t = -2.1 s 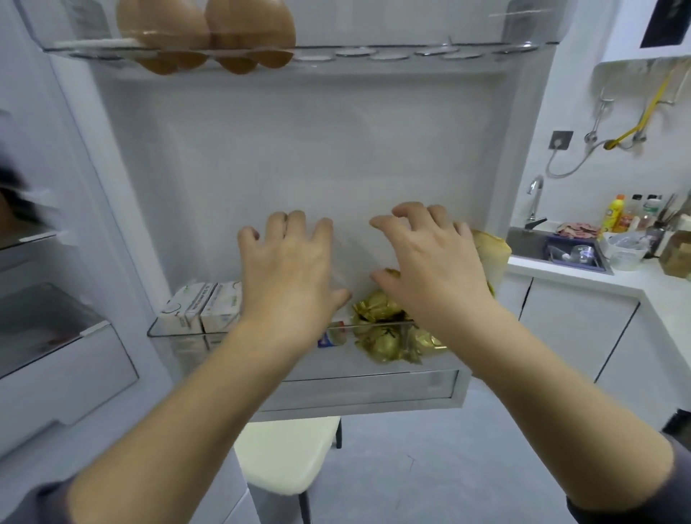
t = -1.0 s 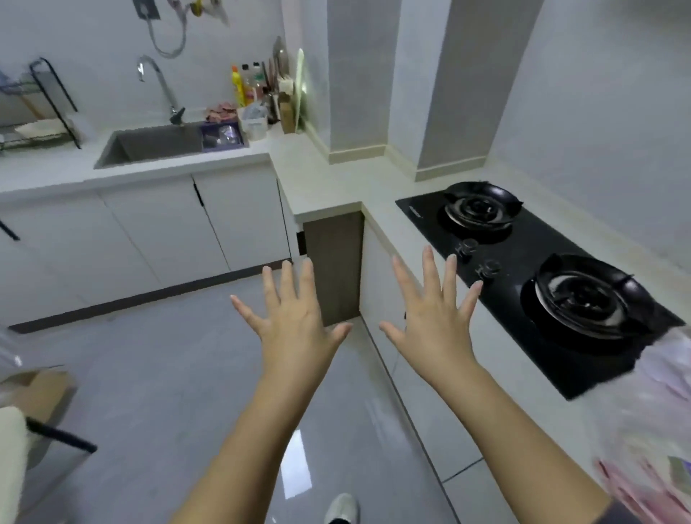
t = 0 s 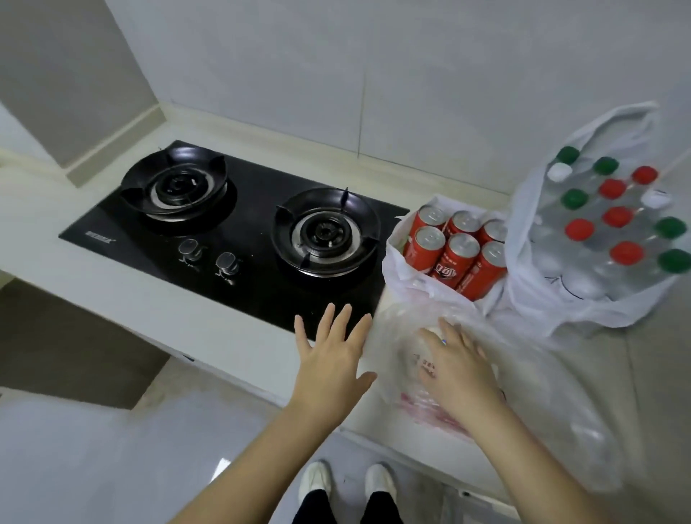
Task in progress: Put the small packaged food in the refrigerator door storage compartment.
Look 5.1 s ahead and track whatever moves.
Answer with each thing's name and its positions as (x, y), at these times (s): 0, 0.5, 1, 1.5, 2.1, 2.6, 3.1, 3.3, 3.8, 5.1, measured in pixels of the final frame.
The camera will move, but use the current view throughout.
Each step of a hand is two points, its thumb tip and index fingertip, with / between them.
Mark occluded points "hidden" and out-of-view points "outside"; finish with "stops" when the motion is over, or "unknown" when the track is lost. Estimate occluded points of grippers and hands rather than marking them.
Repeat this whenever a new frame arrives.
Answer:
small blue and gold food packet: (451, 351) (451, 351) (446, 350) (407, 353) (339, 364) outside hidden hidden hidden hidden
small blue and gold food packet: (468, 396) (471, 378) (473, 365) (436, 356) (389, 356) outside hidden hidden hidden hidden
left hand: (374, 370)/(366, 309) (426, 390)/(434, 363) (426, 381)/(426, 356) (401, 373)/(395, 349) (344, 384)/(326, 352) outside unknown
right hand: (418, 359)/(418, 323) (477, 387)/(465, 360) (478, 370)/(463, 359) (432, 360)/(416, 347) (384, 348)/(370, 337) (200, 476)/(174, 468) outside unknown

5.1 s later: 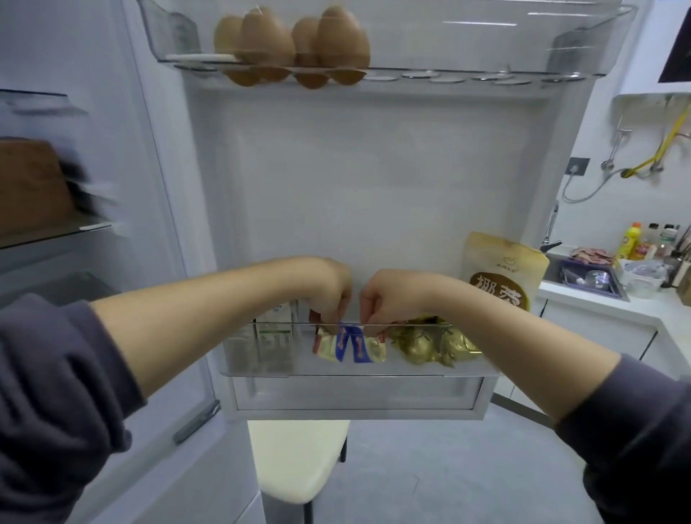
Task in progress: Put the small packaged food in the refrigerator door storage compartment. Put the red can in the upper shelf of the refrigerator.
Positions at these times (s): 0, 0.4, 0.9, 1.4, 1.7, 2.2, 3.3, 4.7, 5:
small blue and gold food packet: (329, 342) (332, 354) (335, 356) (335, 356) (335, 356) hidden hidden hidden hidden
left hand: (337, 329)/(335, 320) (336, 340)/(334, 332) (350, 303)/(349, 289) (403, 281)/(383, 240) (568, 295)/(546, 213) outside unknown
right hand: (364, 332)/(365, 327) (361, 336)/(365, 331) (373, 296)/(364, 284) (438, 283)/(444, 241) (592, 299)/(610, 236) outside unknown

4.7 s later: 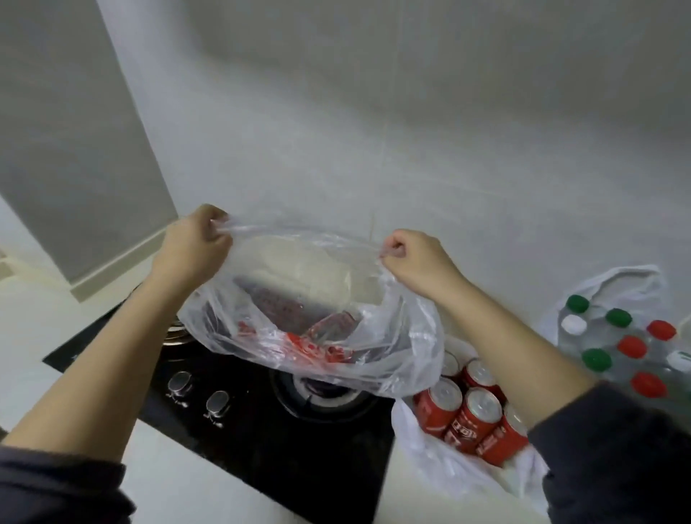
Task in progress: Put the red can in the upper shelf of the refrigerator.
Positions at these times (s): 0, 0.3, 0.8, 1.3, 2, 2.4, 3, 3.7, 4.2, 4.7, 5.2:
clear plastic bag with red print: (311, 311) (342, 282) (352, 307) (356, 300) (366, 323) stops
red cola can: (438, 406) (438, 406) (438, 406) (438, 406) (442, 403) (443, 404) (380, 450) outside outside outside (305, 501)
red cola can: (473, 420) (473, 420) (473, 420) (473, 420) (475, 420) (475, 421) (446, 444) outside outside (412, 511) (425, 496)
left hand: (219, 236)/(223, 218) (290, 237)/(285, 225) (323, 295)/(313, 274) (364, 299)/(359, 270) (455, 420)/(431, 374) (459, 418)/(434, 368) (406, 467)/(380, 412) outside outside outside outside/(313, 515)
right hand: (387, 256)/(384, 259) (402, 246)/(399, 247) (385, 307)/(391, 290) (428, 319)/(431, 292) (472, 435)/(489, 386) (469, 429)/(483, 382) (439, 453)/(459, 374) outside/(426, 473) outside/(424, 481) outside/(412, 506) outside/(416, 493)

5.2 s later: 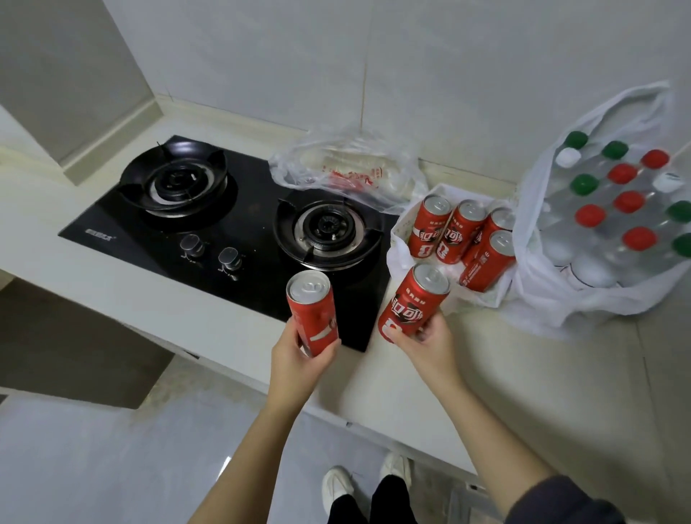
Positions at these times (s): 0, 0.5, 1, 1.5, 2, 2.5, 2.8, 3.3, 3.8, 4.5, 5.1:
red cola can: (313, 311) (296, 7) (77, 13) hidden hidden hidden hidden hidden hidden hidden hidden
red cola can: (413, 304) outside outside (10, 112) hidden hidden hidden hidden hidden hidden hidden
left hand: (339, 344)/(320, 317) (375, 95)/(318, 25) (226, 65)/(152, 17) unknown
right hand: (385, 332)/(405, 301) (510, 62)/(531, 11) (405, 55)/(398, 17) outside unknown

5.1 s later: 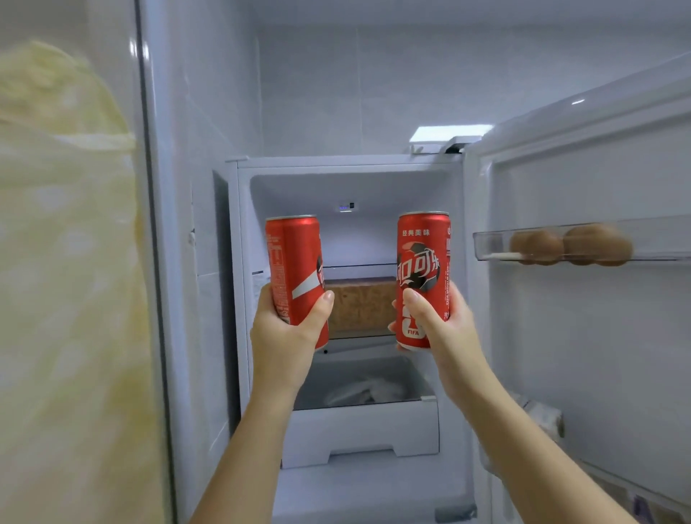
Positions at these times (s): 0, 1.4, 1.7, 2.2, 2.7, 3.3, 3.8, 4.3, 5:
red cola can: (298, 281) (299, 233) (300, 237) (298, 239) stops
red cola can: (422, 281) (331, 234) (329, 237) (322, 238) (316, 239) stops
left hand: (331, 293)/(304, 274) (312, 238)/(294, 234) (312, 243)/(295, 238) (310, 248)/(286, 240) (304, 247)/(288, 238) (301, 247)/(289, 241) (301, 253)/(290, 245) (316, 251)/(299, 241) (394, 310)/(374, 282)
right hand: (406, 293)/(415, 274) (318, 238)/(333, 231) (317, 241)/(332, 235) (309, 245)/(326, 240) (310, 250)/(320, 247) (309, 250)/(321, 246) (311, 251)/(320, 247) (329, 252)/(337, 244) (407, 299)/(414, 266)

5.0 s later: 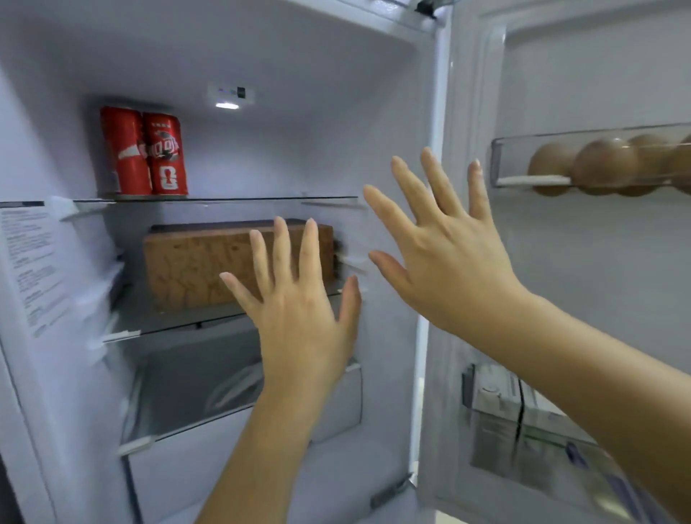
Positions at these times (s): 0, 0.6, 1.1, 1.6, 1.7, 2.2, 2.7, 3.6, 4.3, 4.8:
left hand: (353, 271)/(309, 221) outside/(628, 339) unknown
right hand: (376, 251)/(379, 194) outside unknown

